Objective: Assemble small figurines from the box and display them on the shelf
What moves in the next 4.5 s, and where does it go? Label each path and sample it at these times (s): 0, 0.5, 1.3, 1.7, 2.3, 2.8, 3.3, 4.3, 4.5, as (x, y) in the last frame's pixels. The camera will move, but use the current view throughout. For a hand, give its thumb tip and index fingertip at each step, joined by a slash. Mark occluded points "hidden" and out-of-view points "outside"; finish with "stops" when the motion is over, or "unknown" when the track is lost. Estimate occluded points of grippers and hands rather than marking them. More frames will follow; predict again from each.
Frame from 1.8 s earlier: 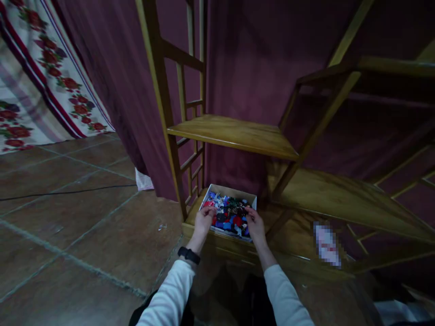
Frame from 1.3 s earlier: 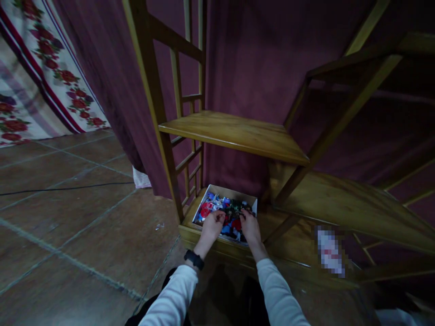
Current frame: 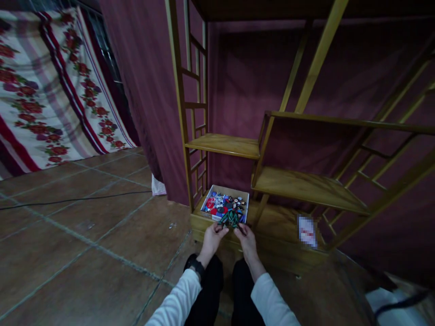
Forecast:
green and black figurine: (230, 219) (230, 228) (235, 228) (239, 229) (238, 230) (231, 222) stops
left hand: (229, 231)/(225, 227) (231, 239)/(225, 236) (231, 240)/(227, 237) (232, 242)/(231, 235) (230, 241)/(229, 239) (230, 233)/(227, 229) stops
right hand: (236, 230)/(237, 225) (236, 237)/(241, 234) (236, 236)/(240, 233) (238, 238)/(242, 230) stops

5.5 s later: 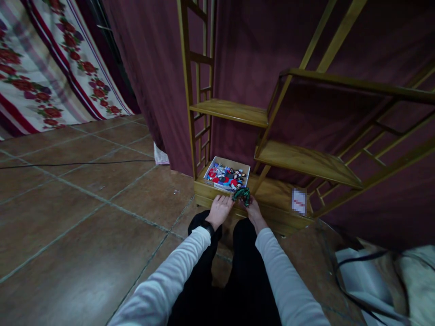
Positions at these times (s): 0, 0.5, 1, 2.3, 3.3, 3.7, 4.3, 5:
green and black figurine: (242, 196) (243, 195) (240, 192) (244, 195) (242, 191) (248, 192) (253, 194) (257, 198)
left hand: (234, 204)/(235, 197) (233, 204)/(235, 197) (232, 201)/(232, 198) (234, 204)/(236, 197) (238, 202)/(236, 200) (245, 203)/(241, 200) (246, 206)/(243, 204) (247, 207)/(248, 202)
right hand: (241, 199)/(244, 197) (240, 201)/(243, 196) (239, 202)/(242, 197) (242, 201)/(244, 197) (247, 205)/(250, 201) (252, 206)/(254, 202) (252, 204)/(255, 201) (254, 205)/(258, 200)

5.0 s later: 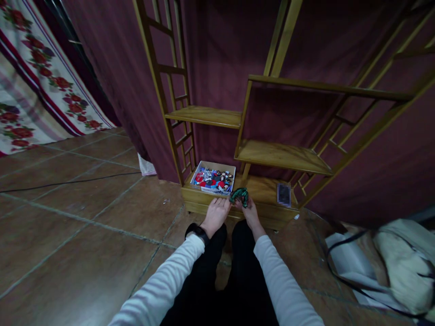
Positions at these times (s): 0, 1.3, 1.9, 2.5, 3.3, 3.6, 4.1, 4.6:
green and black figurine: (240, 196) (227, 190) (226, 191) (227, 189) (226, 188) (227, 189) (225, 189) (226, 185)
left hand: (230, 206)/(231, 201) (224, 199)/(223, 198) (225, 198)/(222, 199) (226, 199)/(223, 201) (224, 196)/(224, 198) (224, 197)/(226, 199) (224, 198)/(227, 199) (224, 197)/(223, 198)
right hand: (238, 203)/(242, 198) (235, 201)/(236, 198) (234, 198)/(234, 195) stops

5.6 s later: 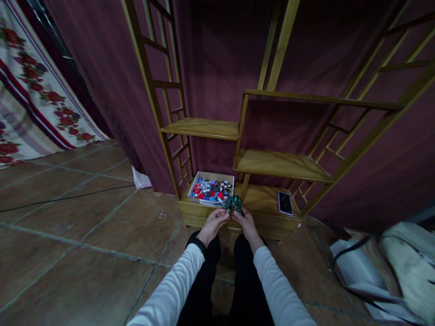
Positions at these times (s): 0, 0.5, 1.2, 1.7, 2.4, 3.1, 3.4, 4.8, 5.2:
left hand: (229, 216)/(226, 213) (229, 217)/(227, 216) (228, 215)/(226, 216) (227, 214)/(226, 215) (229, 217)/(226, 217) (230, 217)/(228, 216) (224, 211)/(223, 207) (223, 212)/(225, 206) (221, 210)/(222, 204)
right hand: (236, 213)/(236, 209) (235, 213)/(234, 211) (233, 213)/(232, 210) (233, 213)/(231, 211) (234, 213)/(234, 210) (238, 210)/(238, 208) (236, 210)/(236, 212) (231, 216)/(231, 217) (233, 212)/(232, 211)

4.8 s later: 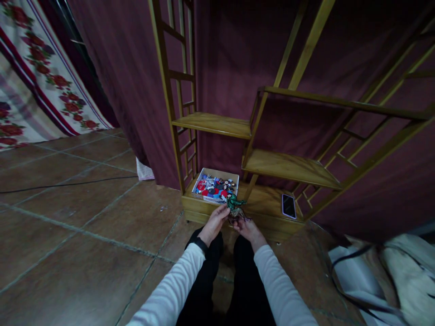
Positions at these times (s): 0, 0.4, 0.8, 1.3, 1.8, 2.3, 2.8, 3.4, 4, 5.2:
right hand: (237, 215)/(237, 216) (239, 212)/(238, 210) (240, 211)/(239, 207) (242, 212)/(242, 205) (243, 212)/(242, 206) (243, 212)/(241, 208) (242, 214)/(241, 209) (243, 213)/(242, 207) (242, 212)/(242, 206) (240, 212)/(240, 209)

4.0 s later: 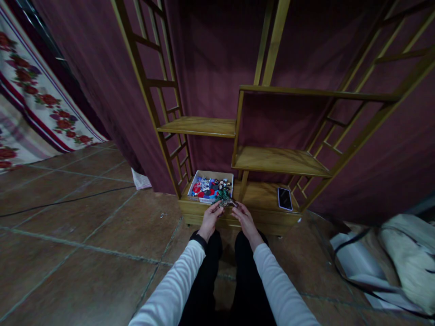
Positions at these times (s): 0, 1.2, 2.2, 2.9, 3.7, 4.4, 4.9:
green and black figurine: (225, 197) (232, 202) (234, 203) (233, 200) (234, 203) (237, 212) (236, 213)
left hand: (224, 209)/(221, 201) (230, 213)/(226, 208) (232, 214)/(227, 214) (228, 211)/(227, 211) (230, 214)/(226, 211) (226, 220)/(228, 216) (224, 219)/(226, 218)

